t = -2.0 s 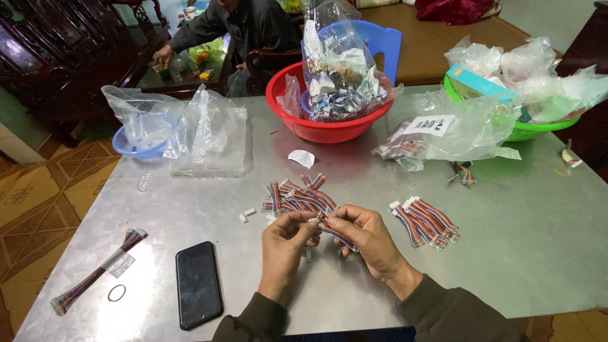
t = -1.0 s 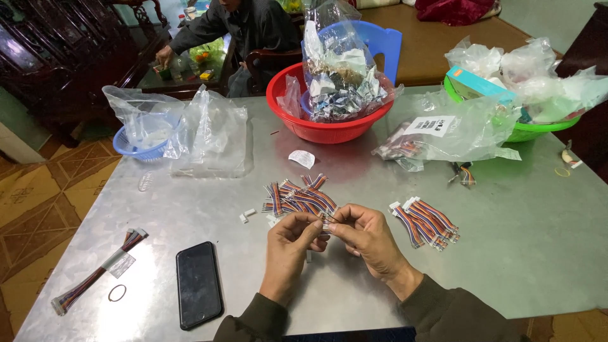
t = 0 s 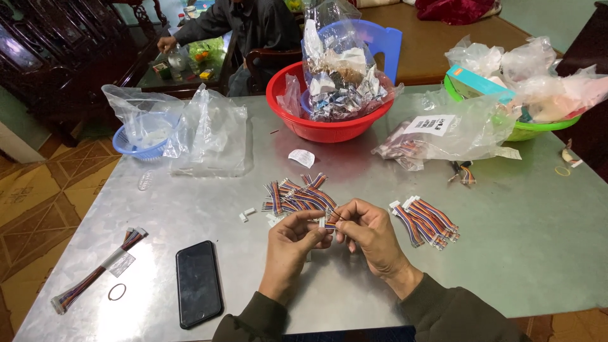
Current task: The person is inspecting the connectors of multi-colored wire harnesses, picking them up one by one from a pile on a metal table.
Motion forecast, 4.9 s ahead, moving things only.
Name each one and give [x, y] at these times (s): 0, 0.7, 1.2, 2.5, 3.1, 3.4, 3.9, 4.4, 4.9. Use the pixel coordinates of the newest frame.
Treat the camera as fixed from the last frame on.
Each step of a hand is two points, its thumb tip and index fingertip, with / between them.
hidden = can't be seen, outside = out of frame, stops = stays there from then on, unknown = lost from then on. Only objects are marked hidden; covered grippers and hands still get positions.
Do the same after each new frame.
right hand: [338, 224]/[342, 228] [335, 222]/[336, 226] [332, 221]/[332, 223] [328, 220]/[333, 227] [335, 216]/[328, 220] [326, 224]/[327, 221] [327, 225]/[330, 229] [333, 219]/[335, 223] [335, 220]/[334, 223]

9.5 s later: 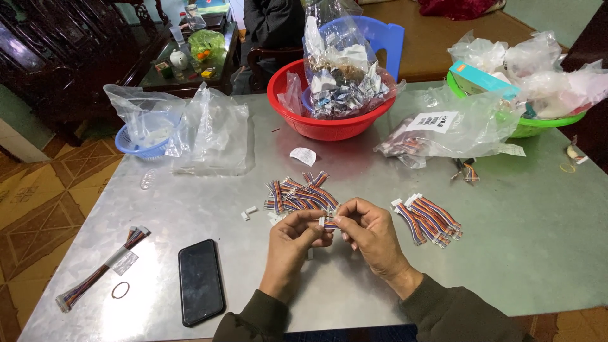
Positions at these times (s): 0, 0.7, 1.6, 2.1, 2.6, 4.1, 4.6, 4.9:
multi-colored wire harness: [331, 223] [331, 223] [329, 223] [328, 224] [326, 223] [401, 207] [424, 215] [429, 223]
left hand: [322, 225]/[324, 215] [323, 226]/[324, 215] [322, 225]/[324, 215] [321, 225]/[323, 215] [318, 224]/[321, 215] [330, 253]/[323, 239] [313, 242]/[317, 235] [300, 228]/[307, 224]
right hand: [335, 218]/[337, 223] [337, 219]/[341, 225] [334, 219]/[338, 226] [333, 220]/[335, 224] [330, 220]/[330, 226] [390, 208]/[390, 208] [408, 219]/[411, 199] [356, 198]/[353, 185]

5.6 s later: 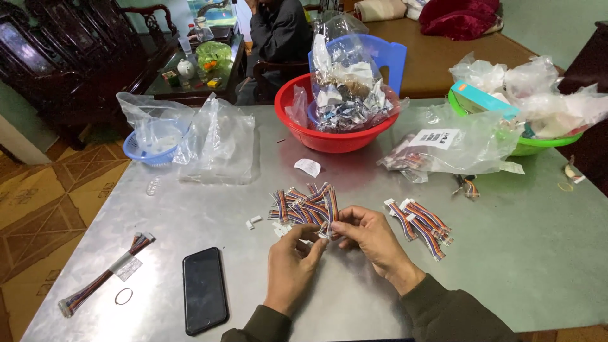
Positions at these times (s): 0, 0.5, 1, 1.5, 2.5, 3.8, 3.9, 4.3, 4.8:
multi-colored wire harness: [332, 209] [324, 221] [326, 223] [326, 223] [324, 254] [320, 222] stops
left hand: [325, 242]/[321, 232] [322, 245]/[321, 257] [327, 247]/[333, 254] [328, 246]/[334, 252] [319, 237]/[318, 241] stops
right hand: [332, 225]/[331, 223] [320, 232]/[325, 239] [319, 236]/[329, 243] [321, 234]/[328, 239] [313, 245]/[328, 254] [327, 220]/[321, 224] [322, 228]/[320, 228] [322, 231]/[325, 236] [323, 229]/[320, 230]

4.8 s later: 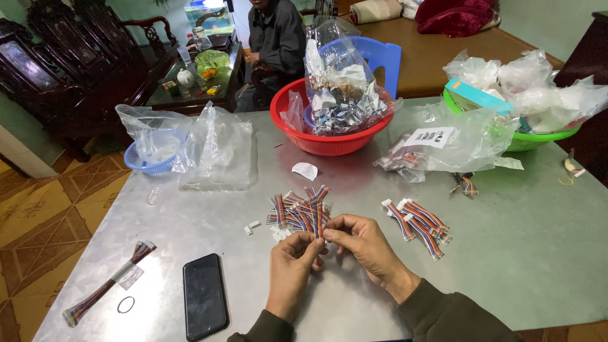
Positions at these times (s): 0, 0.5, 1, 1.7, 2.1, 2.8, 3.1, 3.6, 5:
multi-colored wire harness: [318, 223] [321, 224] [322, 226] [323, 225] [325, 227] [333, 228] [332, 228] [332, 228] [341, 222]
left hand: [323, 240]/[321, 244] [324, 239]/[323, 244] [325, 241]/[326, 248] [325, 241]/[324, 245] [324, 241]/[325, 243] [326, 240]/[328, 244] [325, 240]/[326, 245] [323, 240]/[324, 242] [314, 235]/[317, 224]
right hand: [325, 232]/[322, 233] [324, 234]/[328, 239] [324, 234]/[326, 236] [324, 233]/[327, 238] [326, 233]/[328, 237] [325, 234]/[329, 237] [325, 233]/[327, 236] [328, 233]/[329, 236] [331, 227]/[334, 229]

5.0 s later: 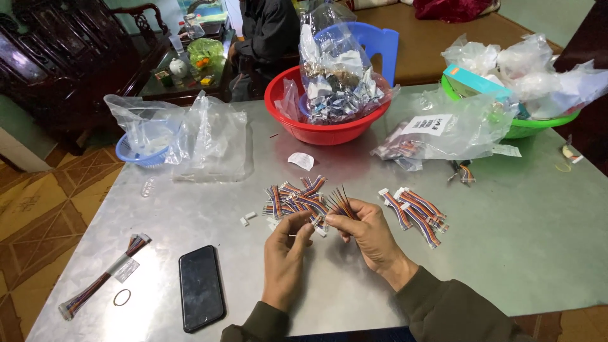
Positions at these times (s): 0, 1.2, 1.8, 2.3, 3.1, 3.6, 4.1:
multi-colored wire harness: [337, 213] [329, 219] [330, 219] [330, 219] [331, 220] [329, 225] [323, 225]
right hand: [327, 217]/[330, 220] [326, 227]/[324, 227] [325, 229]/[325, 229] [324, 228]/[324, 229] [321, 226]/[321, 228] [318, 234]/[318, 233] [319, 229]/[325, 232]

